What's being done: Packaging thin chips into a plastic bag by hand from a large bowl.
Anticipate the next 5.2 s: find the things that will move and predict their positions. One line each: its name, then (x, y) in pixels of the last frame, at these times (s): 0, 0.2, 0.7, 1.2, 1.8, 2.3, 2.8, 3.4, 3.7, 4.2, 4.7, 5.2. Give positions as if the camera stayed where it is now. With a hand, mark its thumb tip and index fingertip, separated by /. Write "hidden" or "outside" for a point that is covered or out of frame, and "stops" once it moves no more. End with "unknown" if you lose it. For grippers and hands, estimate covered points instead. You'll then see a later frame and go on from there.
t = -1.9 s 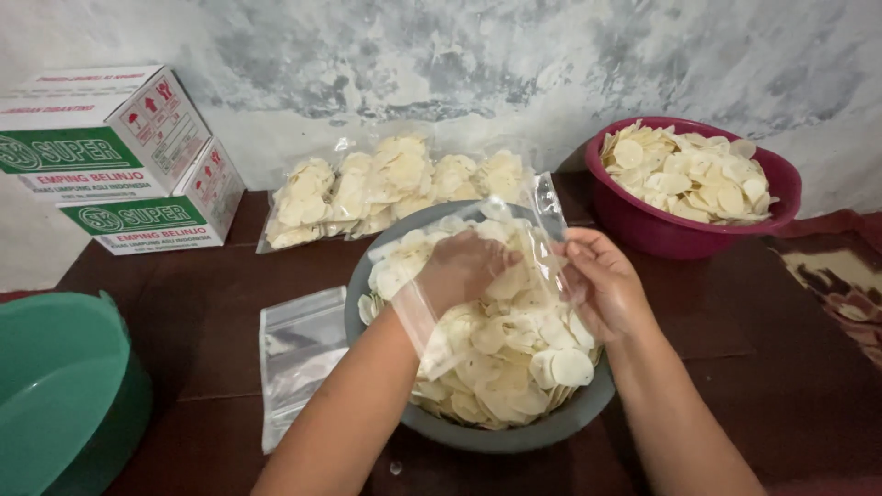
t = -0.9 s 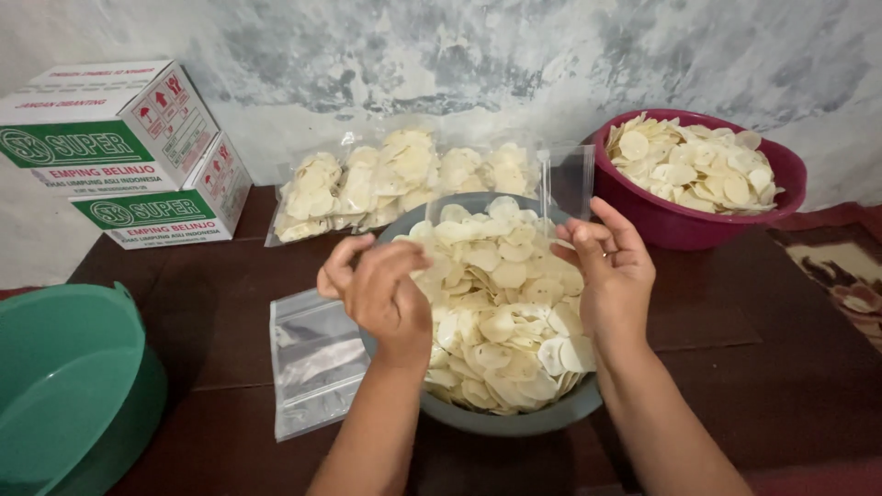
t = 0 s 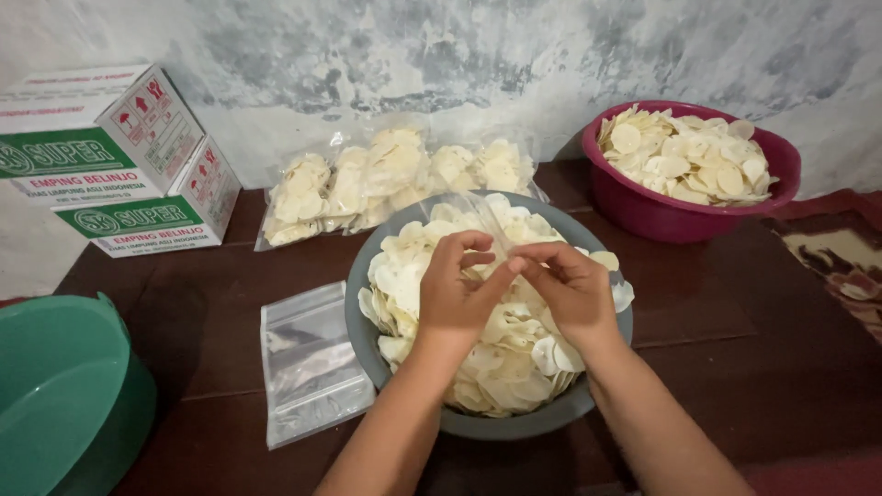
clear plastic zip bag: (489, 234) (469, 234) (487, 233) (460, 238) (491, 239) (486, 239) (500, 241) (477, 241) (500, 255) (494, 255) (475, 244) (512, 256)
left hand: (524, 263)/(490, 244) (521, 266)/(493, 256) (508, 273)/(501, 265) (509, 275)/(512, 272) (526, 302)/(518, 294) (538, 291)/(500, 291) (517, 279)/(506, 295) (508, 288)/(482, 269) (488, 294)/(488, 229) (491, 297)/(488, 231) (482, 301)/(466, 226) (493, 307)/(519, 247)
right hand: (517, 265)/(518, 254) (512, 276)/(519, 269) (501, 294)/(516, 288) (520, 273)/(512, 248) (527, 259)/(510, 249) (513, 275)/(504, 258) (521, 268)/(505, 264) (507, 291)/(496, 254) (536, 270)/(514, 243) (541, 255)/(526, 242) (502, 295)/(501, 249) (537, 270)/(523, 249)

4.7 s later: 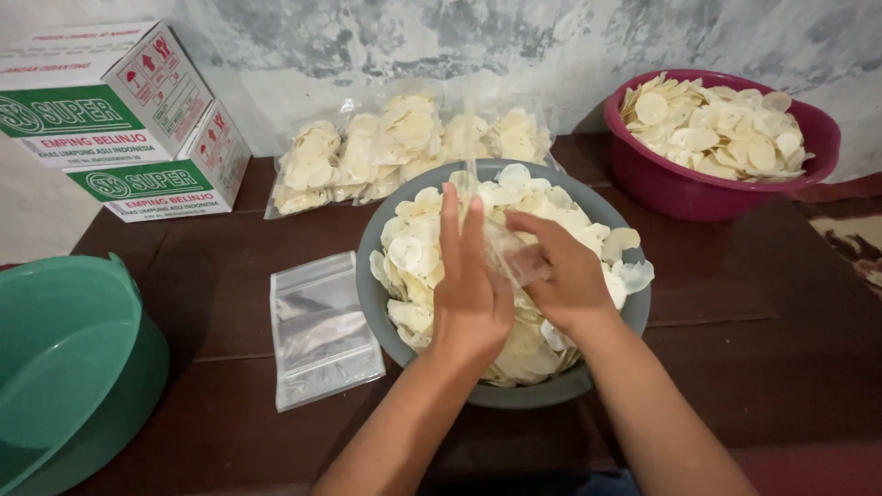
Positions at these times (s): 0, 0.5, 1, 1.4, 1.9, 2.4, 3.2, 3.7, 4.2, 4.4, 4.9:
clear plastic zip bag: (485, 214) (523, 227) (510, 217) (487, 213) (494, 217) (491, 223) (505, 249) (507, 255) (510, 257) stops
left hand: (490, 271)/(476, 193) (501, 278)/(531, 216) (505, 269)/(515, 225) (485, 246)/(478, 198) (537, 264)/(561, 248) (574, 319)/(610, 294) (434, 194)/(419, 157) (429, 202)/(419, 170) (428, 207)/(427, 182) (412, 202)/(407, 175) (421, 209)/(417, 170)
right hand: (510, 268)/(512, 220) (548, 243)/(535, 220) (535, 244)/(539, 215) (516, 300)/(499, 275) (533, 276)/(515, 228) (519, 255)/(499, 222) (555, 290)/(499, 221) (510, 313)/(499, 228) (526, 293)/(498, 286) (515, 285)/(501, 234) (519, 285)/(511, 227)

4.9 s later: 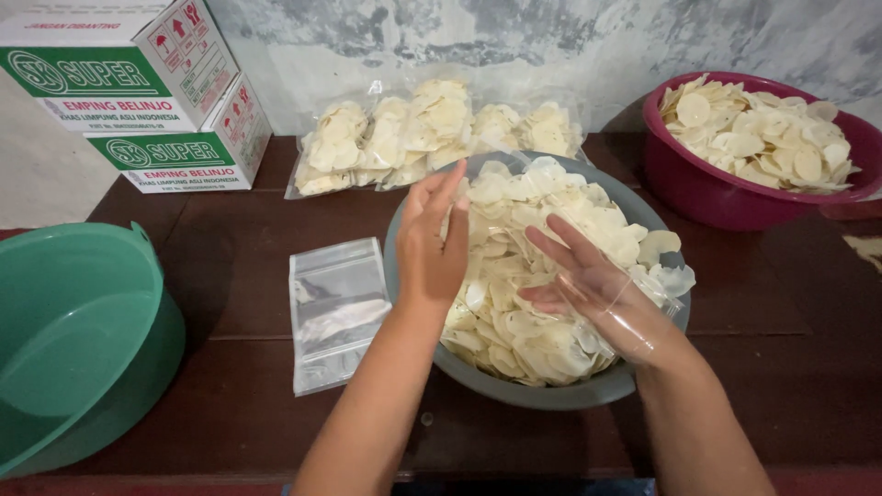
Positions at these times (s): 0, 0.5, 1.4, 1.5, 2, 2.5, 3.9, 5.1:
clear plastic zip bag: (558, 259) (563, 260) (587, 266) (594, 266) (608, 267) (608, 271) (598, 286) (576, 294)
left hand: (464, 200)/(463, 160) (461, 203)/(469, 178) (480, 206)/(489, 181) (488, 215)/(491, 185) (495, 227)/(500, 216) (504, 237)/(505, 216) (462, 227)/(470, 236) (471, 216)/(479, 213)
right hand: (562, 284)/(551, 224) (579, 290)/(530, 247) (589, 253)/(540, 226) (592, 257)/(531, 269) (636, 228)/(548, 223) (634, 229)/(559, 270) (556, 306)/(549, 219) (518, 300)/(508, 253)

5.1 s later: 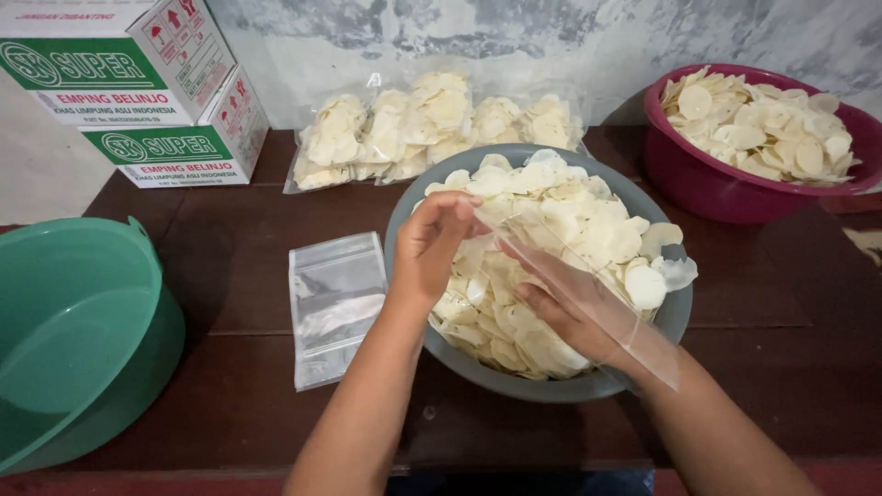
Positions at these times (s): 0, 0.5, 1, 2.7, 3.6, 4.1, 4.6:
clear plastic zip bag: (576, 287) (587, 289) (578, 305) (567, 308) (590, 277) (613, 259) (623, 254)
left hand: (469, 207)/(477, 204) (485, 232)/(485, 226) (484, 226)/(484, 222) (490, 226)/(494, 223) (485, 204)/(506, 202) (492, 214)/(486, 212) (503, 217)/(495, 213)
right hand: (516, 293)/(506, 245) (528, 268)/(532, 226) (514, 283)/(512, 242) (512, 291)/(498, 257) (552, 261)/(531, 210) (571, 282)/(562, 194) (617, 219)/(570, 194)

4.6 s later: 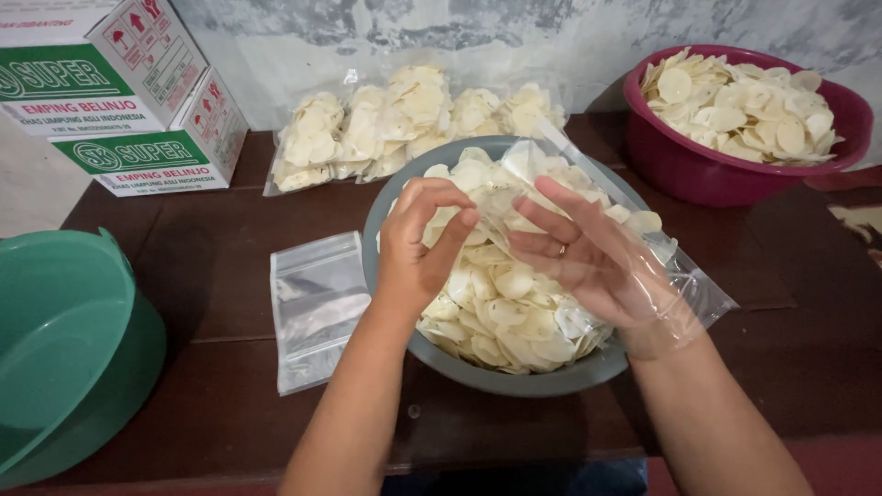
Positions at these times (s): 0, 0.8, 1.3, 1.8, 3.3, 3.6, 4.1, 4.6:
clear plastic zip bag: (599, 248) (592, 269) (582, 274) (581, 282) (571, 267) (571, 273) (503, 249) (427, 214)
left hand: (476, 216)/(469, 211) (476, 221)/(483, 202) (473, 224)/(479, 201) (465, 223)/(467, 212) (454, 230)/(462, 220) (459, 234)/(463, 201) (401, 206)/(407, 206) (333, 189)/(342, 187)
right hand: (591, 212)/(545, 189) (578, 234)/(513, 217) (550, 260)/(486, 243) (562, 265)/(511, 253) (552, 243)/(514, 204) (546, 258)/(500, 231) (515, 285)/(474, 259) (488, 294)/(459, 254)

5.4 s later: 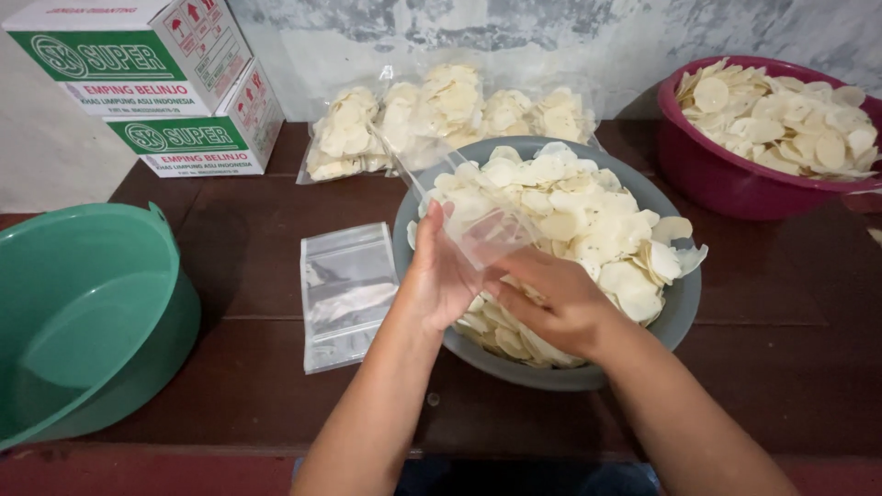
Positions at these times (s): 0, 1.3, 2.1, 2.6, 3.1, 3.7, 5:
clear plastic zip bag: (455, 204) (417, 212) (450, 215) (458, 209) (442, 207) (468, 209) (483, 237)
small handful of thin pale chips: hidden hidden hidden (553, 223) (529, 253) (524, 238) (471, 230)
left hand: (426, 202)/(456, 197) (384, 210)/(437, 205) (420, 205)/(461, 205) (427, 204)/(464, 207) (413, 200)/(456, 201) (458, 191)/(512, 200) (396, 178)/(458, 192)
right hand: (497, 294)/(482, 271) (634, 266)/(654, 225) (596, 208)/(583, 190) (566, 232)/(560, 229) (550, 265)/(543, 250) (527, 250)/(540, 258) (523, 292)/(528, 268)

